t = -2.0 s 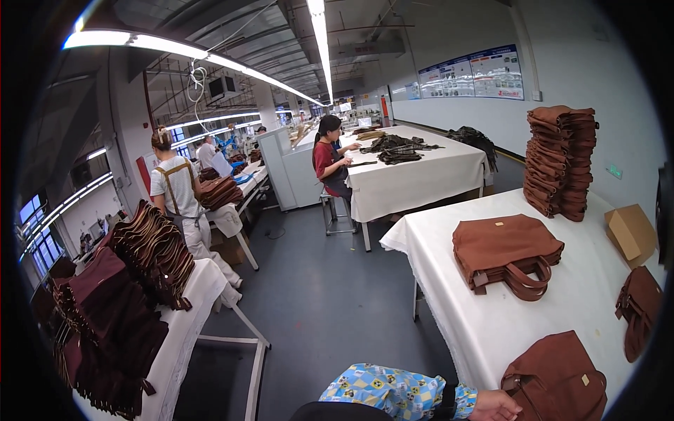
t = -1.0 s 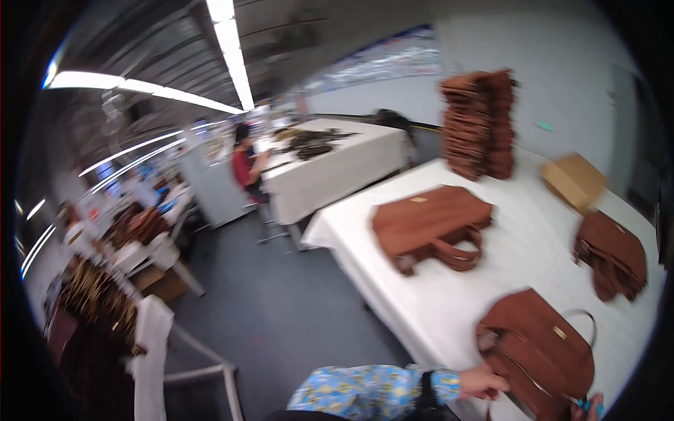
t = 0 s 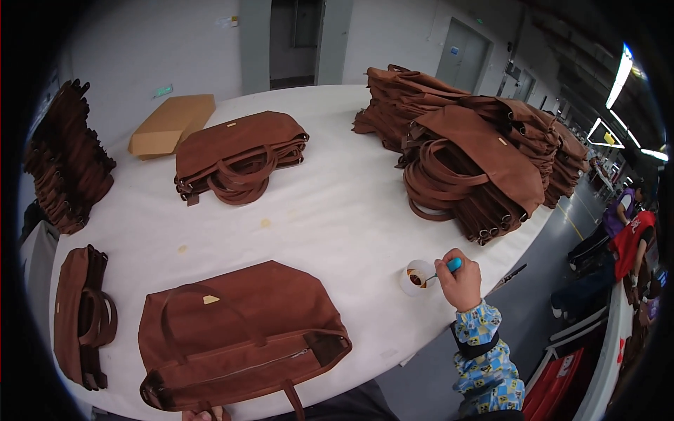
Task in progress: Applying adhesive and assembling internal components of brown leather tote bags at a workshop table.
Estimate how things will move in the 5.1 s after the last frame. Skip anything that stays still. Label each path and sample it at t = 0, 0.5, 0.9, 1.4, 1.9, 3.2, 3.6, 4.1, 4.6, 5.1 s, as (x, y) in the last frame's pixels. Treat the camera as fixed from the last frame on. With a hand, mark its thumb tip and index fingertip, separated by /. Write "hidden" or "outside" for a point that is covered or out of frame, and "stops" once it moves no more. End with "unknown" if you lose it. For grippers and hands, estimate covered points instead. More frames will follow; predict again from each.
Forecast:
brown leather tote bag: (242, 335) (224, 333) (226, 338) (223, 339) (219, 340) (212, 345) (208, 345) (196, 341) (198, 347) (205, 345)
awl with turquoise handle: (449, 267) (482, 279) (356, 379) (351, 381) (270, 412) (265, 408) (250, 408) (177, 389) (233, 390) (220, 403)
left hand: (207, 415)/(207, 396) (226, 413)/(226, 393) (230, 420)/(233, 411) outside/(234, 411) outside/(246, 409) outside/(246, 416) outside/(245, 415) (239, 418)/(236, 398) outside/(242, 410) outside/(250, 410)
right hand: (438, 260)/(444, 265) (495, 262)/(490, 268) (360, 375)/(365, 370) (356, 377)/(359, 370) outside/(268, 406) outside/(266, 403) (252, 418)/(248, 400) (174, 391)/(180, 388) (226, 385)/(233, 383) (217, 408)/(219, 400)

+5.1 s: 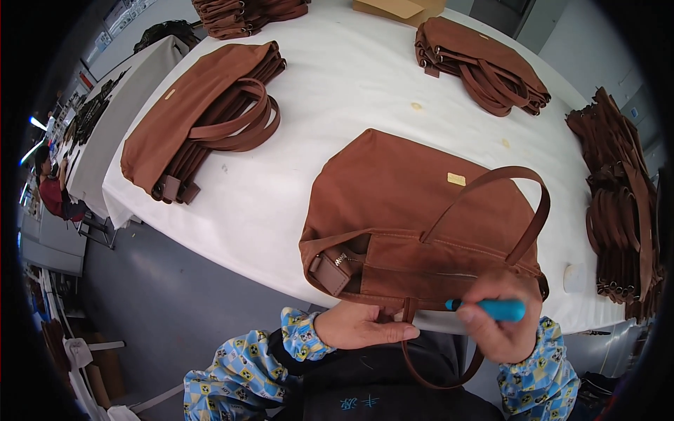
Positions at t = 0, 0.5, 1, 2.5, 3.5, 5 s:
brown leather tote bag: (419, 219) (421, 220) (419, 219) (426, 228) (431, 228) (187, 73)
awl with turquoise handle: (472, 306) (491, 290) (474, 295) (546, 318) (523, 326) (547, 286)
left hand: (412, 337)/(416, 316) (413, 336)/(420, 305) (416, 334)/(420, 311) (383, 320)/(390, 317) (376, 318)/(378, 317) (115, 120)/(116, 113)
right hand: (457, 312)/(470, 302) (503, 278)/(501, 276) (481, 292)/(483, 281) (560, 319)/(552, 312) (529, 328)/(526, 323) (562, 293)/(554, 286)

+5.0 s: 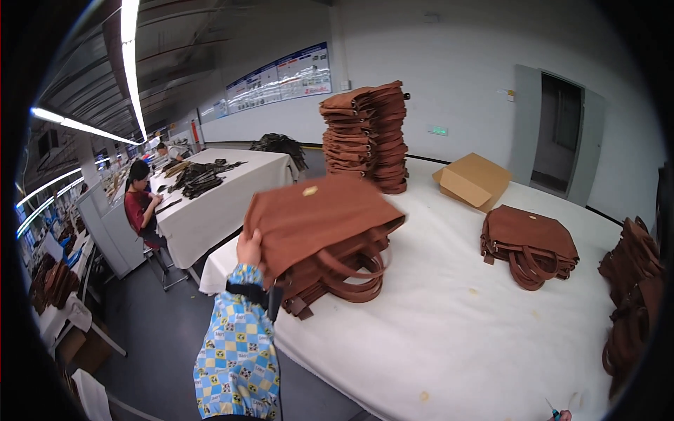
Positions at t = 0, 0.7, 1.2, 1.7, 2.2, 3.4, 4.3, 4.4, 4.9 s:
brown leather tote bag: (319, 223) (318, 246) stops
brown leather tote bag: (530, 234) (530, 234) (531, 236) (530, 244) (507, 376) (462, 397) (481, 397) (476, 399) (469, 396)
awl with turquoise handle: (554, 413) outside outside outside outside outside (593, 406) (590, 404) outside
left hand: (258, 228)/(258, 221) (278, 231)/(268, 214) (522, 273)/(533, 262) (527, 274)/(528, 269) outside outside/(484, 412) outside stops
right hand: (566, 414)/(561, 411) outside outside outside outside/(551, 418) outside (594, 399)/(595, 404) (591, 397)/(592, 401) outside

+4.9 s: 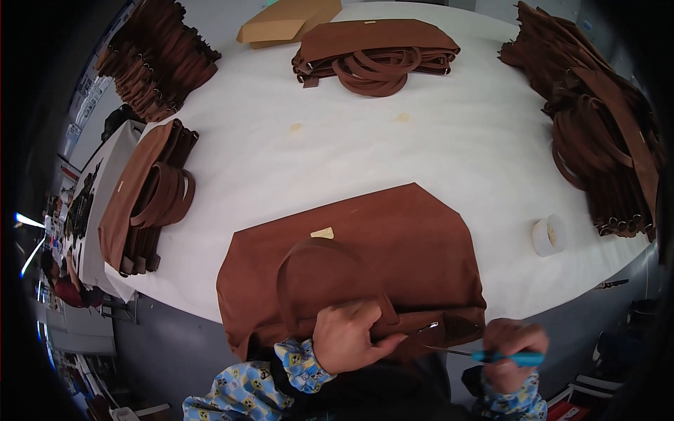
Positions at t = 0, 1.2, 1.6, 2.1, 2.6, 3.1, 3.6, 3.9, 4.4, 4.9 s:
brown leather tote bag: (350, 274) (340, 277) (340, 275) (340, 276) (339, 265) (338, 265) (340, 268) (343, 266) (360, 258) (354, 258)
awl with turquoise handle: (491, 357) (455, 357) (455, 356) (458, 350) (466, 356) (463, 350) (470, 347) (487, 351) (415, 338) (397, 341)
left hand: (398, 336)/(378, 323) (402, 334)/(386, 317) (402, 335)/(385, 318) (404, 334)/(381, 320) (396, 315)/(371, 296) (397, 320)/(371, 296) (270, 342)/(253, 328) (289, 334)/(282, 322) (336, 338)/(339, 316) (341, 338)/(331, 327)
right hand: (499, 365)/(517, 345) (443, 361)/(461, 353) (444, 360)/(463, 353) (450, 356)/(467, 347) (468, 355)/(475, 349) (465, 349)/(471, 346) (482, 346)/(482, 342) (499, 353)/(502, 340) (419, 347)/(422, 331) (395, 351)/(401, 334)

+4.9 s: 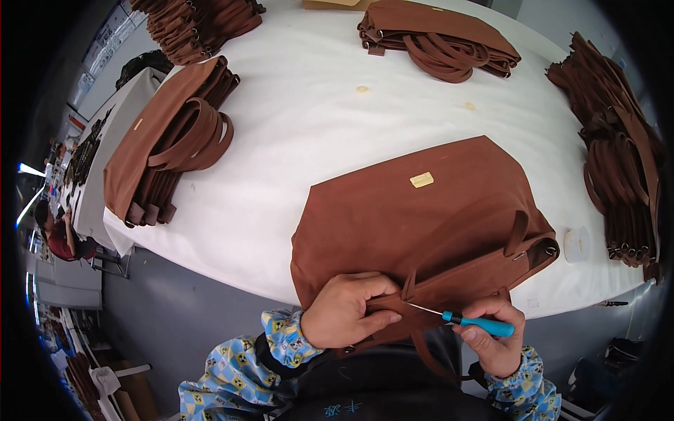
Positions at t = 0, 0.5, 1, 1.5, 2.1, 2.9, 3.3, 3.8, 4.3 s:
brown leather tote bag: (421, 232) (425, 228) (447, 231) (438, 232) (422, 231) stops
awl with turquoise handle: (463, 320) (438, 350) (611, 277) (595, 260) (467, 324) (475, 319) (475, 316) (475, 317) (459, 333)
left hand: (398, 316)/(389, 304) (399, 312)/(392, 300) (384, 313)/(371, 302) (384, 315)/(370, 298) (398, 318)/(393, 297) (400, 319)/(395, 296) (398, 318)/(404, 292) (400, 321)/(393, 301) (398, 318)/(401, 290)
right hand: (461, 330)/(466, 313) (432, 355)/(439, 346) (616, 265)/(613, 275) (593, 249)/(595, 258) (469, 332)/(467, 316) (476, 328)/(476, 312) (479, 321)/(478, 308) (478, 322)/(478, 309) (445, 347)/(453, 331)

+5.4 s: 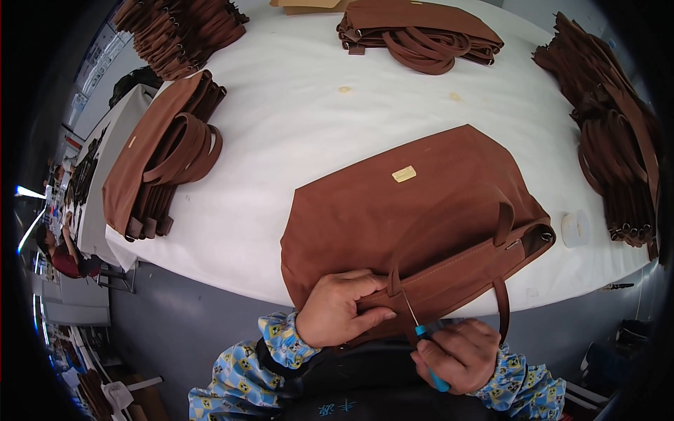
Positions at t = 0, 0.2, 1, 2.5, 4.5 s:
brown leather tote bag: (411, 223) (414, 220) (425, 209) (400, 213) (392, 213)
awl with turquoise handle: (424, 341) (430, 346) (614, 256) (451, 314) (444, 312)
right hand: (421, 347)/(428, 348) (423, 354)/(432, 350) (618, 247)/(614, 255) (457, 318)/(457, 307) (438, 319)/(446, 307)

